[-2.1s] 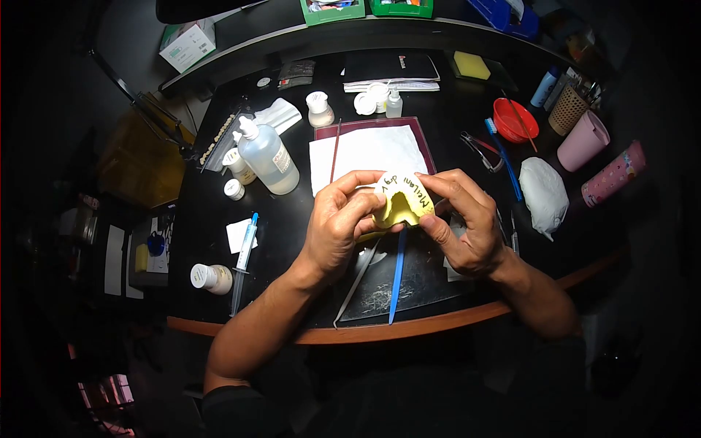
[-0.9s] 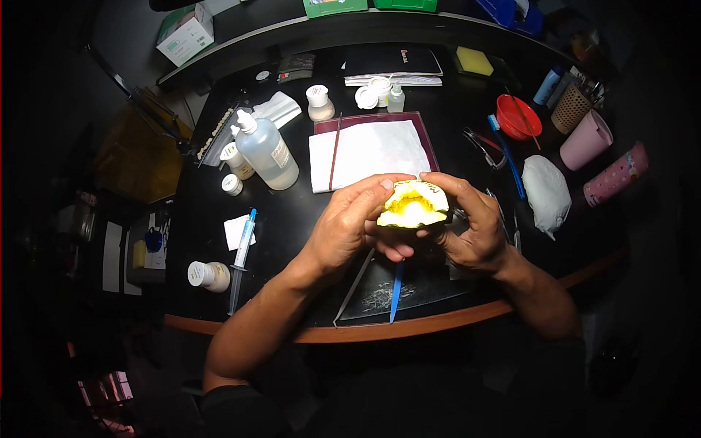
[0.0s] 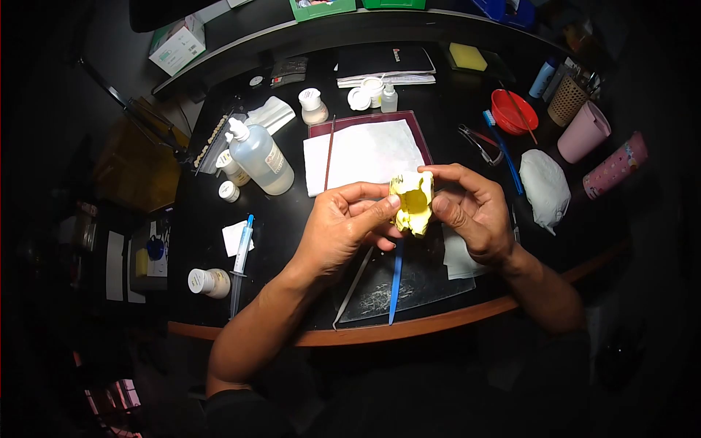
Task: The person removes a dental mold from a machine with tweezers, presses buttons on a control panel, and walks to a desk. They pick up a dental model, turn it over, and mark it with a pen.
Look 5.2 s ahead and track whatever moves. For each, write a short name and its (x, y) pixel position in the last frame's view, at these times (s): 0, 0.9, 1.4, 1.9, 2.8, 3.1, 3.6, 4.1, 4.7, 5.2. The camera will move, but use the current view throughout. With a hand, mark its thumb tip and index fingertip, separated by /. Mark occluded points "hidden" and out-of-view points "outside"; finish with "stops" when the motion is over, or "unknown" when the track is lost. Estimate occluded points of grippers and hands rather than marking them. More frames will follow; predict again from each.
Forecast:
left hand: (395, 199)/(399, 194) (413, 220)/(402, 176) (418, 231)/(400, 171) (421, 232)/(400, 172) (421, 234)/(403, 170) (421, 235)/(402, 172) (422, 234)/(402, 172) (422, 235)/(404, 172) (427, 240)/(404, 176) (427, 237)/(395, 194)
right hand: (434, 203)/(419, 174) (419, 232)/(420, 174) (424, 244)/(419, 177) (428, 244)/(421, 178) (430, 241)/(424, 175) (426, 242)/(421, 177) (427, 245)/(422, 178) (430, 247)/(423, 179) (431, 251)/(423, 186) (416, 239)/(414, 181)

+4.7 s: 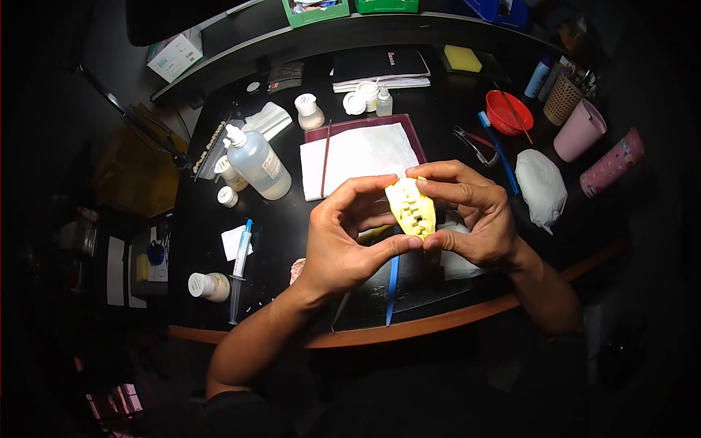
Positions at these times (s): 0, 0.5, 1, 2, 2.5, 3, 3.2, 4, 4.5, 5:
yellow plaster dental model: (412, 207) (411, 214) (421, 203) (361, 174) (394, 196) (409, 213) (406, 212) (409, 212) (410, 217) (410, 220)
black pen with clear end: hidden hidden hidden (495, 222) (507, 166) (524, 182) (527, 182) (503, 188) (496, 225) (500, 235)
left hand: (421, 242)/(398, 179) (421, 239)/(389, 196) (412, 233)/(395, 178) (372, 190)/(353, 151) (387, 216)/(385, 170) (391, 236)/(404, 190) (392, 233)/(402, 190) (389, 234)/(405, 189) (398, 237)/(415, 195) unknown
right hand: (425, 252)/(415, 188) (411, 241)/(407, 184) (422, 230)/(413, 174) (492, 205)/(505, 201) (511, 148)/(498, 149) (549, 134)/(539, 184) (561, 134)/(540, 179) (567, 136)/(506, 170) (463, 231)/(456, 213) (446, 233)/(452, 218)

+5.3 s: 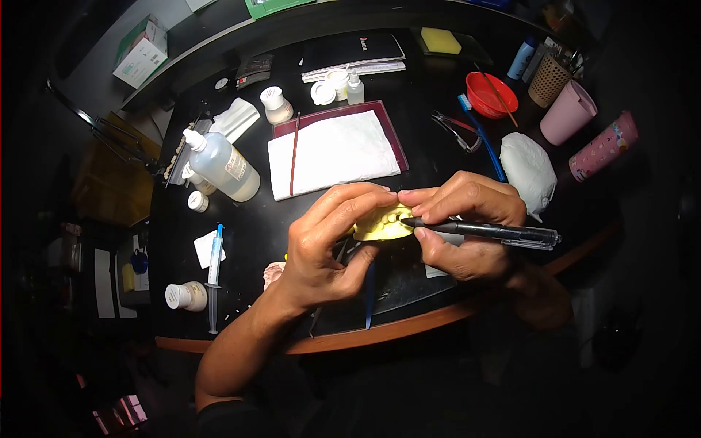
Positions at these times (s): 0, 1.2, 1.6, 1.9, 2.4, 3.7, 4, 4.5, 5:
black pen with clear end: (482, 230) (477, 230) (477, 231) (476, 230) (479, 228) (489, 231) (478, 245) (472, 253) (470, 250)
right hand: (419, 228)/(425, 218) (416, 230)/(420, 221) (419, 232)/(422, 222) (417, 230)/(421, 219) (417, 227)/(420, 216) (425, 227)/(433, 217) (417, 237)/(423, 229) (411, 241)/(417, 234) (411, 237)/(418, 230)

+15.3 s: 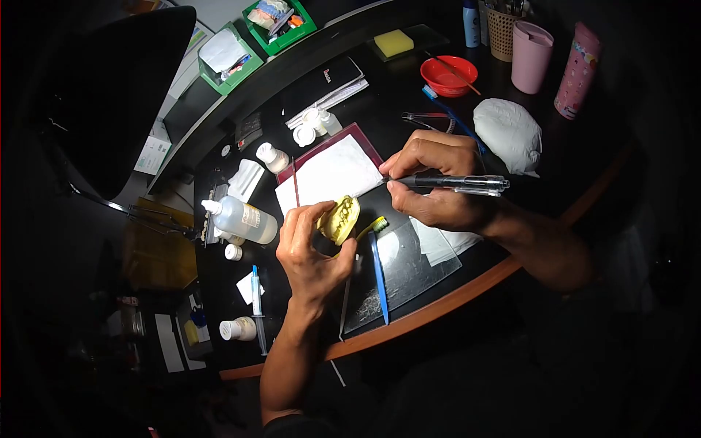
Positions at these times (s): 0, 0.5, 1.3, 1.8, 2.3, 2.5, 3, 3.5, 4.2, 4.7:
yellow plaster dental model: (340, 219) (342, 220) (348, 226) (345, 234) (349, 238) (352, 240) (357, 242) (356, 247) (350, 253) (350, 257)
black pen with clear end: (447, 182) (440, 189) (437, 194) (428, 211) (426, 230) (428, 233) (427, 227) (424, 232) (421, 250) (416, 253)
left hand: (343, 235)/(329, 204) (346, 236)/(331, 205) (355, 243)/(338, 205) (357, 248)/(341, 214) (361, 248)/(345, 215) (363, 251)/(349, 218) (368, 258)/(355, 217) (368, 259)/(354, 221) (373, 252)/(323, 179) (373, 251)/(321, 176)
right hand: (393, 185)/(399, 177) (391, 192)/(395, 182) (386, 198)/(389, 186) (385, 225)/(380, 213) (381, 243)/(376, 233) (381, 247)/(377, 236) (384, 242)/(378, 233) (382, 247)/(377, 238) (376, 260)/(372, 250) (371, 263)/(369, 253)

